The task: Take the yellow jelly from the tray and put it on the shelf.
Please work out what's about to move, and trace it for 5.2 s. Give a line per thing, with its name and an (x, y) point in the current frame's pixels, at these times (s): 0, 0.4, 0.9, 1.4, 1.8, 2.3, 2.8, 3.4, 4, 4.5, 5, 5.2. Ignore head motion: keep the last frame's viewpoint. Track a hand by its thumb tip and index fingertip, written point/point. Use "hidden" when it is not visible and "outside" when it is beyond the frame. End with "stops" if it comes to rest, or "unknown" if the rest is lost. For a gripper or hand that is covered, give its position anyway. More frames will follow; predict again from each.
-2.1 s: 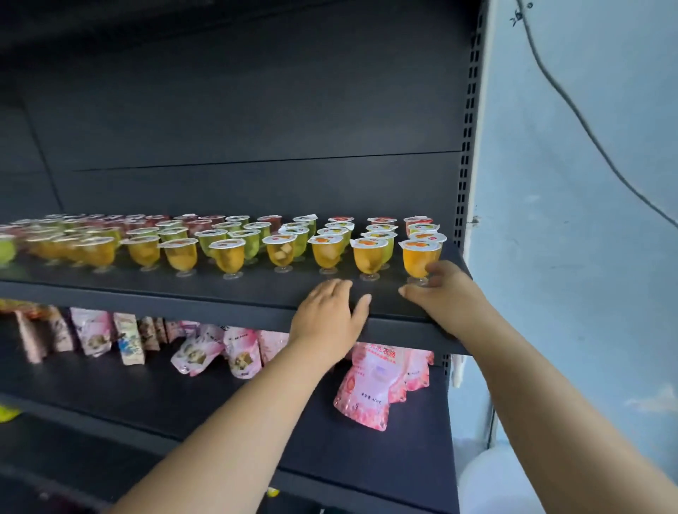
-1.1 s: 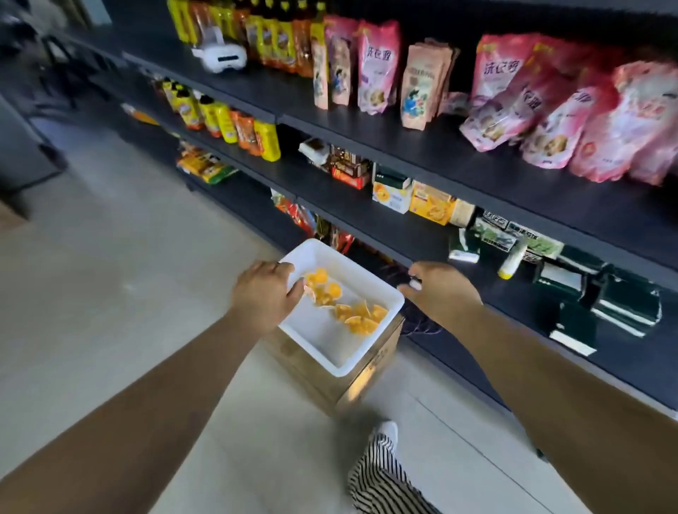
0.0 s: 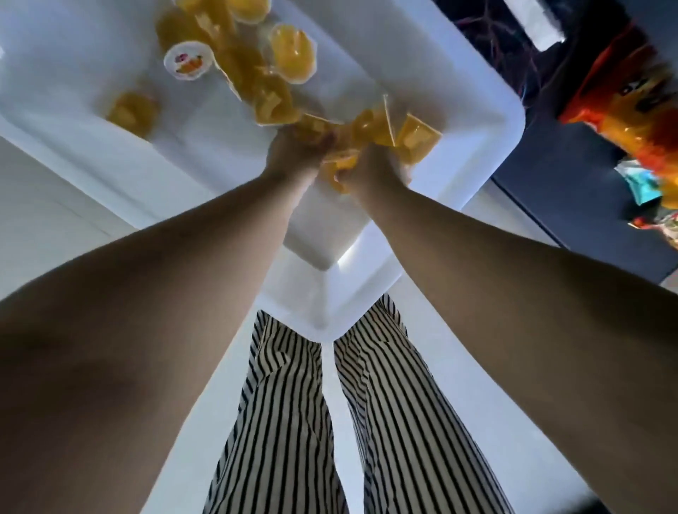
yellow jelly cup: (312, 131) (300, 144) hidden hidden hidden hidden hidden hidden hidden hidden hidden hidden
left hand: (350, 127)/(326, 138) (317, 132)/(308, 166) unknown

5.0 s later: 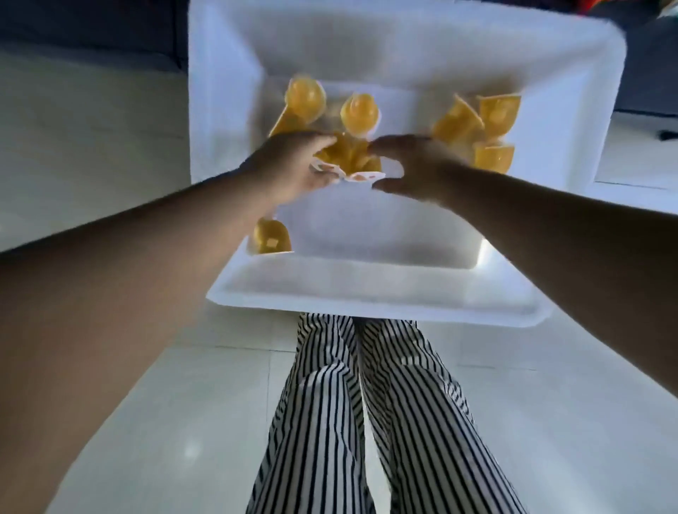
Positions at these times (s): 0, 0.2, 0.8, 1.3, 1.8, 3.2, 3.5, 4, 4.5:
yellow jelly cup: (333, 156) (333, 157) (352, 186) (353, 175) hidden hidden hidden hidden hidden
yellow jelly cup: (363, 161) (363, 163) (409, 211) (422, 196) hidden hidden hidden hidden hidden
left hand: (338, 177)/(332, 136) (333, 168)/(334, 141) (375, 189)/(362, 159) (373, 190)/(350, 168) unknown
right hand: (374, 182)/(362, 144) (373, 173)/(363, 147) (406, 205)/(410, 187) (409, 202)/(416, 189) unknown

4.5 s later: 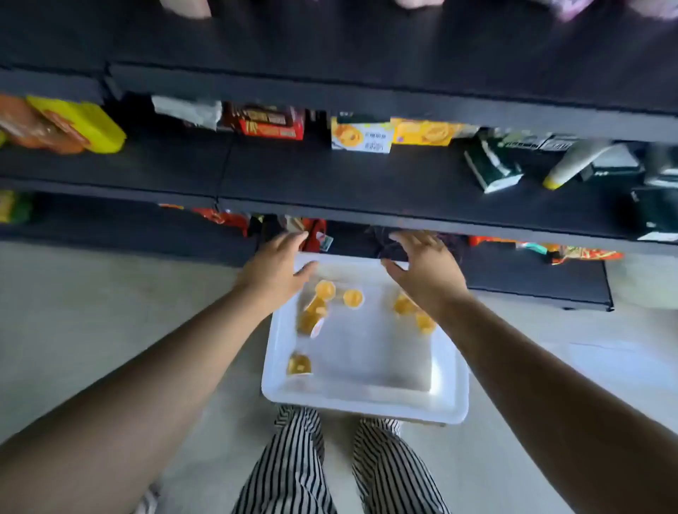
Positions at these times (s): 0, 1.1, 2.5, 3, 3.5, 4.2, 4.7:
yellow jelly cup: (309, 324) (336, 334) hidden hidden hidden hidden hidden
left hand: (315, 258)/(305, 227) (317, 358)/(312, 364) unknown
right hand: (383, 254)/(388, 226) (334, 332)/(341, 327) unknown

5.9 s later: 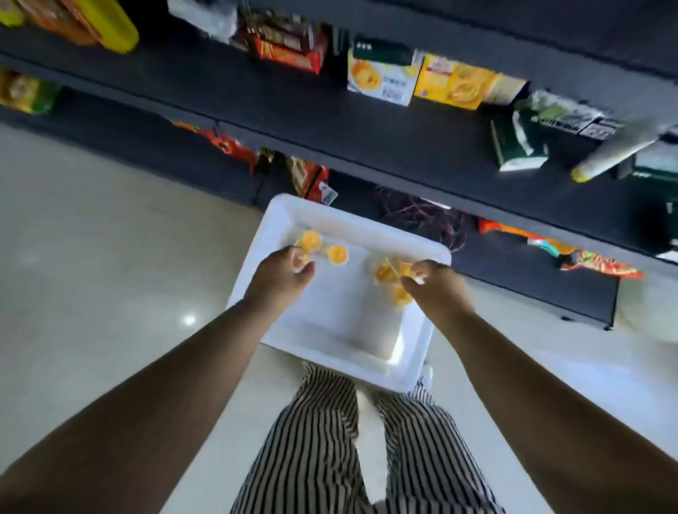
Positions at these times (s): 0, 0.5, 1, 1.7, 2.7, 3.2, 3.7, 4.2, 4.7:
yellow jelly cup: (337, 254) (337, 254) (342, 255) (510, 98) hidden hidden hidden hidden hidden
yellow jelly cup: (387, 271) (382, 267) (379, 265) (618, 123) hidden hidden hidden hidden hidden

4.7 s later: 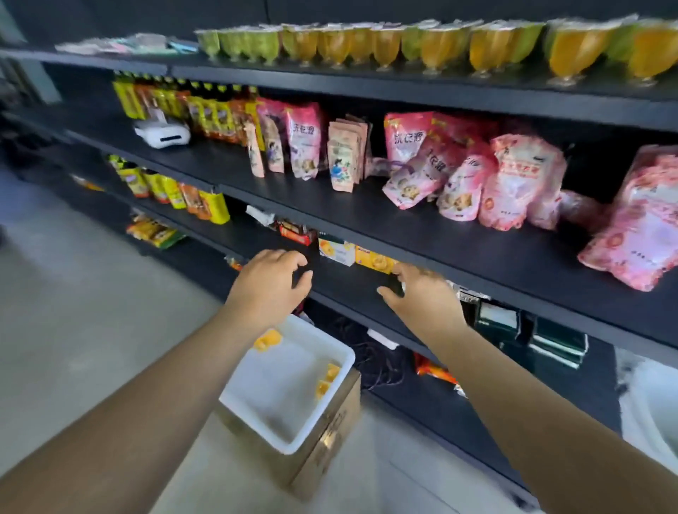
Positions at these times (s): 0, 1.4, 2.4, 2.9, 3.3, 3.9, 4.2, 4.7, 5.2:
yellow jelly cup: (261, 343) (261, 343) (257, 348) (267, 311) (293, 235) (593, 117) outside outside outside
yellow jelly cup: (322, 388) (316, 384) (298, 385) (296, 313) (339, 254) outside outside outside outside
left hand: (306, 266)/(301, 255) (255, 348)/(250, 357) (262, 339)/(258, 346) (271, 309)/(272, 309) (306, 232)/(306, 235) (619, 113)/(614, 113) outside outside outside
right hand: (378, 282)/(391, 260) (313, 378)/(317, 389) (296, 380)/(300, 386) (292, 312)/(295, 314) (337, 248)/(338, 252) outside outside outside outside

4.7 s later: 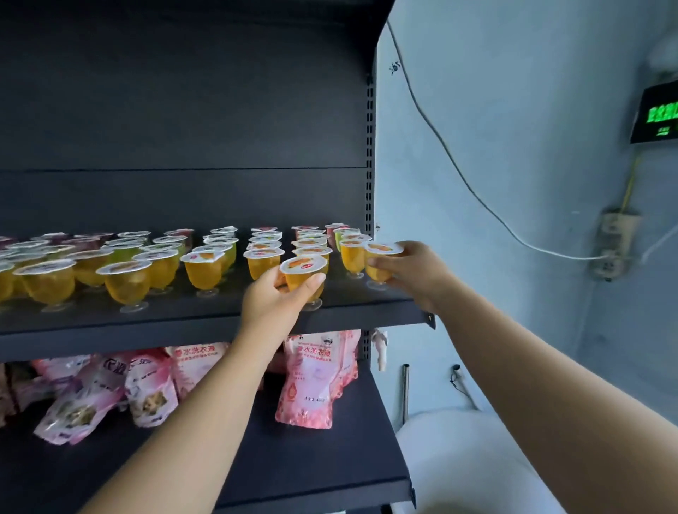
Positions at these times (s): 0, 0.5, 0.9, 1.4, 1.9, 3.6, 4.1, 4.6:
yellow jelly cup: (304, 278) (337, 268) (384, 266) (391, 266) (391, 266) hidden hidden hidden
yellow jelly cup: (382, 262) (364, 259) (367, 250) (367, 250) hidden hidden hidden hidden
left hand: (319, 268)/(310, 265) (346, 258)/(336, 255) (389, 260)/(359, 244) (374, 277)/(348, 263) (223, 455)/(201, 420) outside outside outside
right hand: (364, 264)/(371, 256) (357, 276)/(353, 270) (393, 285)/(387, 284) (407, 287)/(399, 284) (285, 426)/(290, 408) outside outside outside

